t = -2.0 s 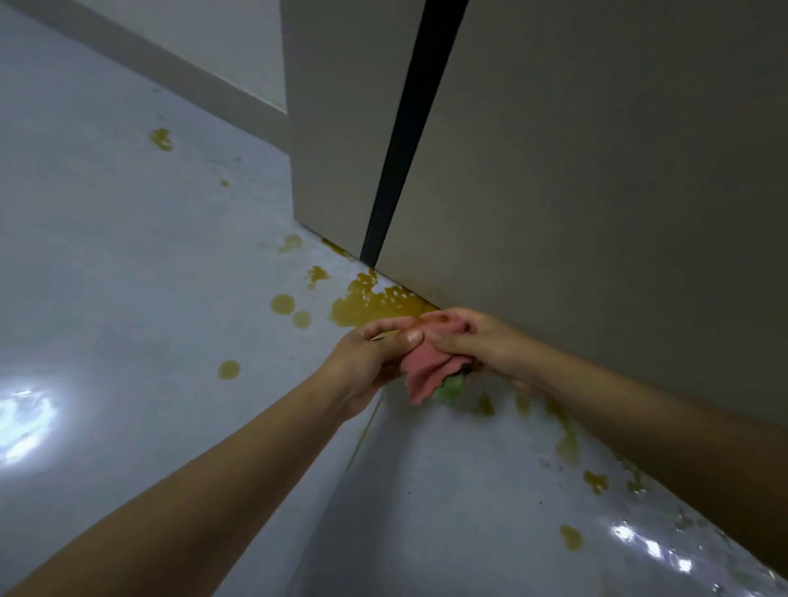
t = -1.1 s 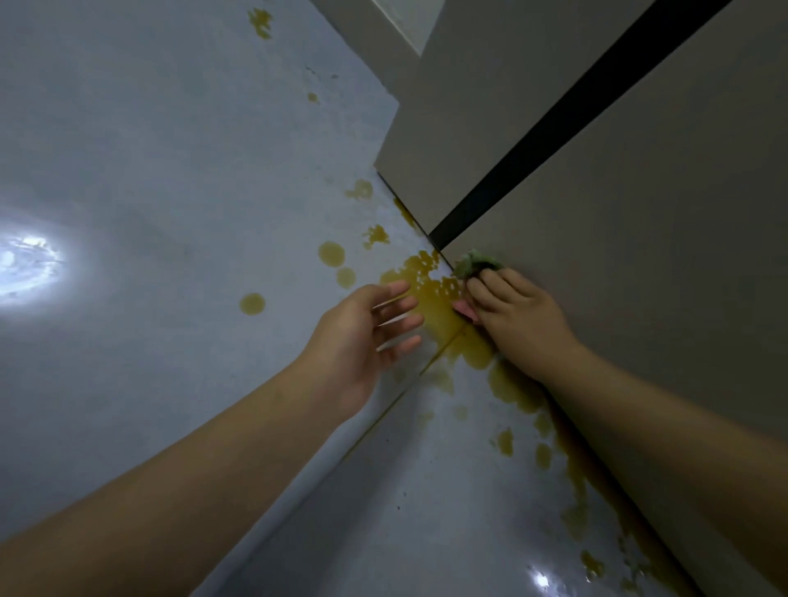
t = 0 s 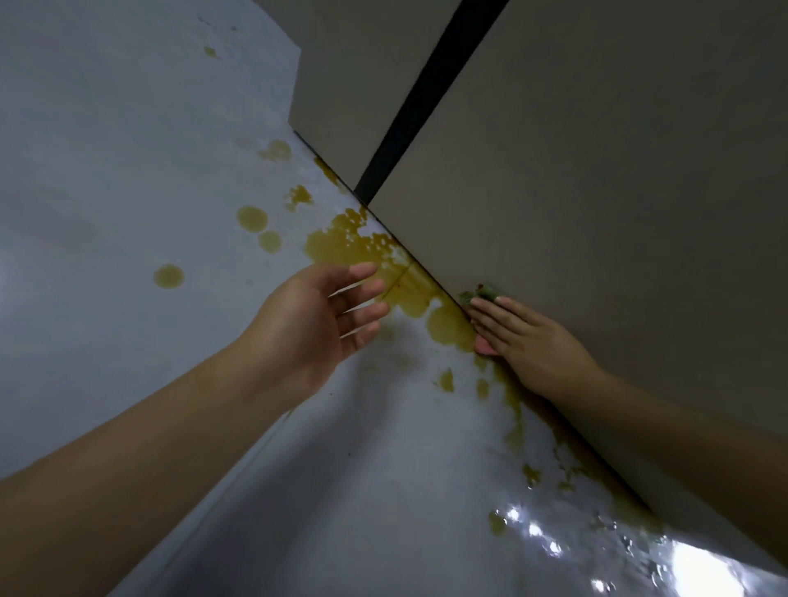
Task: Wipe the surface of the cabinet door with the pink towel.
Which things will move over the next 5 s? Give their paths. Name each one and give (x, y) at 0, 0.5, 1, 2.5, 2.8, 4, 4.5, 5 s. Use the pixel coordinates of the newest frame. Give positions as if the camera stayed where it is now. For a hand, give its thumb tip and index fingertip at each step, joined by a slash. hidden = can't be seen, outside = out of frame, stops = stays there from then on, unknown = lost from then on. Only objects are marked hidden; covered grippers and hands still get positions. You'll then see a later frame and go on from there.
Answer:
pink and green towel: (481, 315) (553, 394) (602, 451) (558, 477) (561, 440) (568, 381) (537, 352) (583, 386)
left hand: (352, 270)/(382, 268) (438, 310)/(467, 313) (540, 364)/(564, 371) (546, 451)/(538, 430) (554, 396)/(539, 406) (592, 287)/(593, 313) (538, 263)/(537, 255) (584, 323)/(597, 318)
right hand: (500, 347)/(480, 317) (572, 423)/(538, 392) (638, 476)/(621, 443) (607, 424)/(546, 407) (609, 399)/(540, 378) (628, 360)/(577, 409) (600, 366)/(598, 387) (580, 396)/(618, 372)

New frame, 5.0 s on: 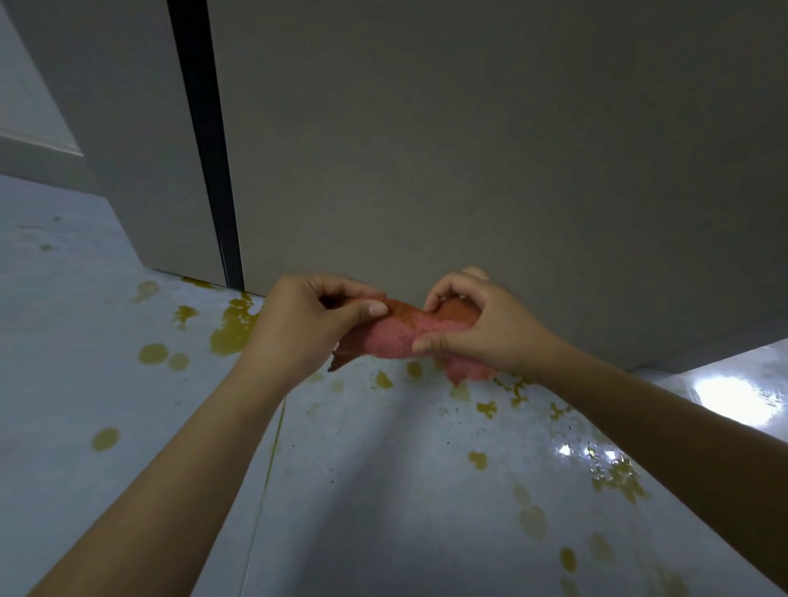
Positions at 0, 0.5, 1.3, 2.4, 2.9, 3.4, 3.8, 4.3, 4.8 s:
pink and green towel: (406, 335) (404, 325) (383, 323) (384, 190) (484, 168) (465, 276) (470, 271) (462, 367) (405, 382)
left hand: (383, 298)/(386, 291) (375, 268)/(361, 293) (394, 298)/(372, 292) (364, 171)/(359, 181) (331, 197)/(308, 187) (385, 220)/(317, 201) (421, 212)/(328, 204) (419, 265)/(357, 243) (377, 316)/(374, 306)
right hand: (408, 342)/(425, 313) (417, 311)/(420, 304) (417, 317)/(433, 315) (426, 200)/(390, 156) (490, 185)/(497, 126) (505, 276)/(472, 249) (514, 278)/(481, 258) (481, 380)/(453, 365) (393, 354)/(384, 317)

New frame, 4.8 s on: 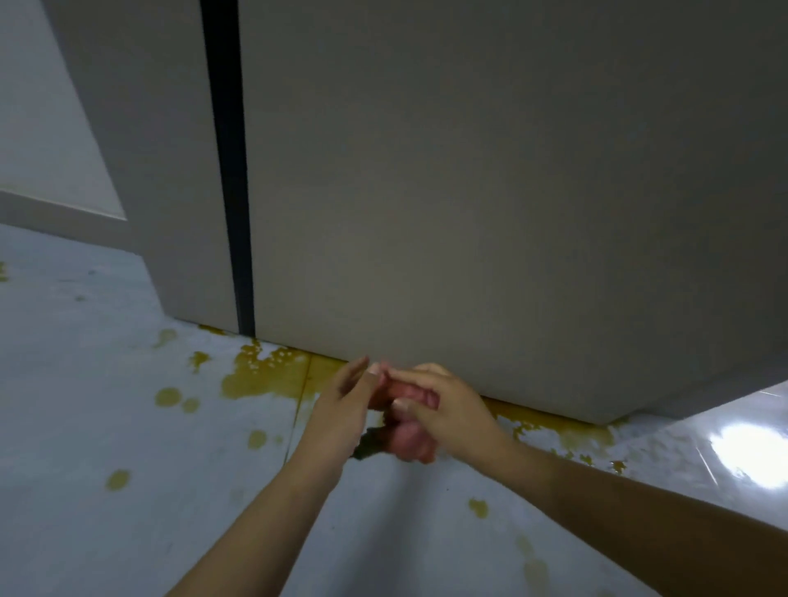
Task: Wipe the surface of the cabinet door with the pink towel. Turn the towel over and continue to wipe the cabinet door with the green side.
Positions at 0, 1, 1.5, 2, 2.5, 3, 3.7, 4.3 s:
pink and green towel: (401, 425) (354, 354) (374, 367) (353, 402) (351, 401) (316, 376) (336, 393) (337, 411)
left hand: (375, 362)/(374, 352) (312, 351)/(308, 359) (313, 388)/(321, 357) (359, 361)/(370, 344) (365, 343)/(359, 328) (336, 315)/(321, 313) (312, 324)/(304, 323) (315, 330)/(309, 330)
right hand: (390, 397)/(382, 362) (409, 302)/(393, 305) (430, 273)/(422, 292) (383, 331)/(375, 338) (357, 337)/(356, 339) (352, 352)/(345, 346) (357, 370)/(365, 369) (346, 368)/(371, 355)

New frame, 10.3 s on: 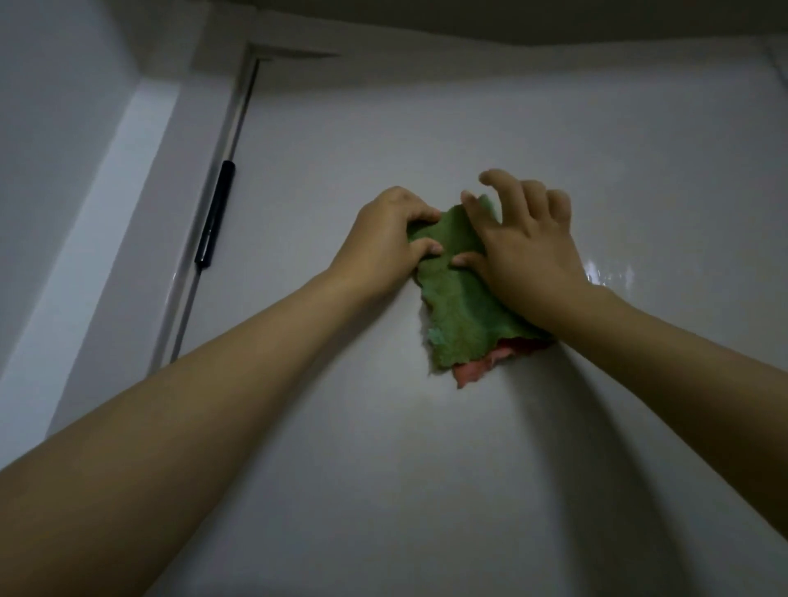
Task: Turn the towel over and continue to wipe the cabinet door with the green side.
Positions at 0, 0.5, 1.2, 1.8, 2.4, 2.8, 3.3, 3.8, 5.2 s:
pink and green towel: (470, 295) (463, 253) (382, 261) (382, 224) (382, 240) (456, 233) (482, 295) (600, 324) outside
gray door with black handle: (480, 332) (453, 324) (432, 332) stops
left hand: (440, 239)/(435, 208) (365, 210)/(364, 190) (266, 242)/(261, 195) (257, 244)/(251, 201) (273, 253)/(251, 202) (343, 239)/(336, 199) (356, 244)/(341, 208) (527, 274)/(516, 228) (693, 344)/(606, 275)
right hand: (450, 260)/(474, 210) (417, 217)/(428, 173) (329, 231)/(343, 184) (331, 198)/(340, 157) (340, 209)/(346, 167) (422, 198)/(437, 166) (447, 256)/(452, 222) (562, 298)/(550, 254) (767, 443)/(748, 391)

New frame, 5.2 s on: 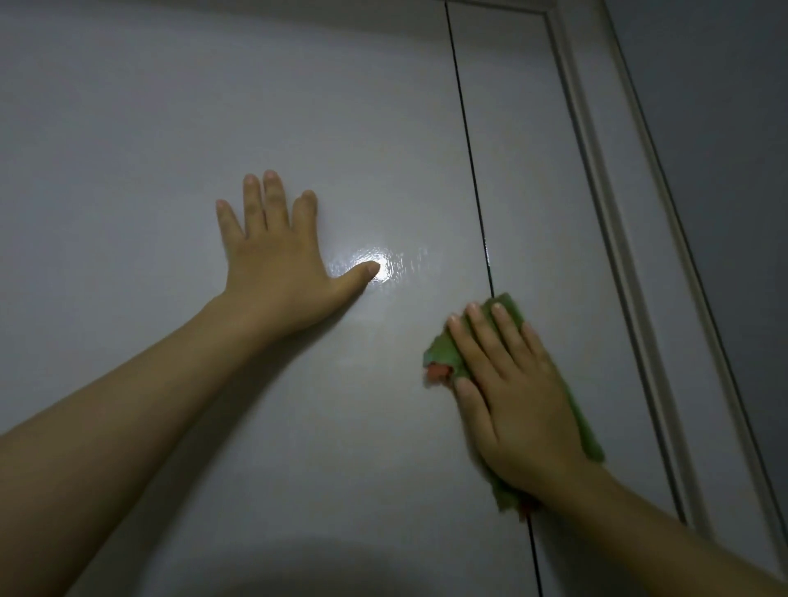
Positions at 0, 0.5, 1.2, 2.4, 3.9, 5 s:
pink and green towel: (507, 400) (488, 395) (432, 294) (225, 378) outside outside
left hand: (376, 263)/(306, 189) (335, 258)/(302, 199) (275, 281)/(276, 221) outside/(0, 266) outside outside
right hand: (456, 373)/(455, 315) (435, 375)/(427, 316) (382, 258)/(398, 207) (159, 373)/(154, 314) outside outside

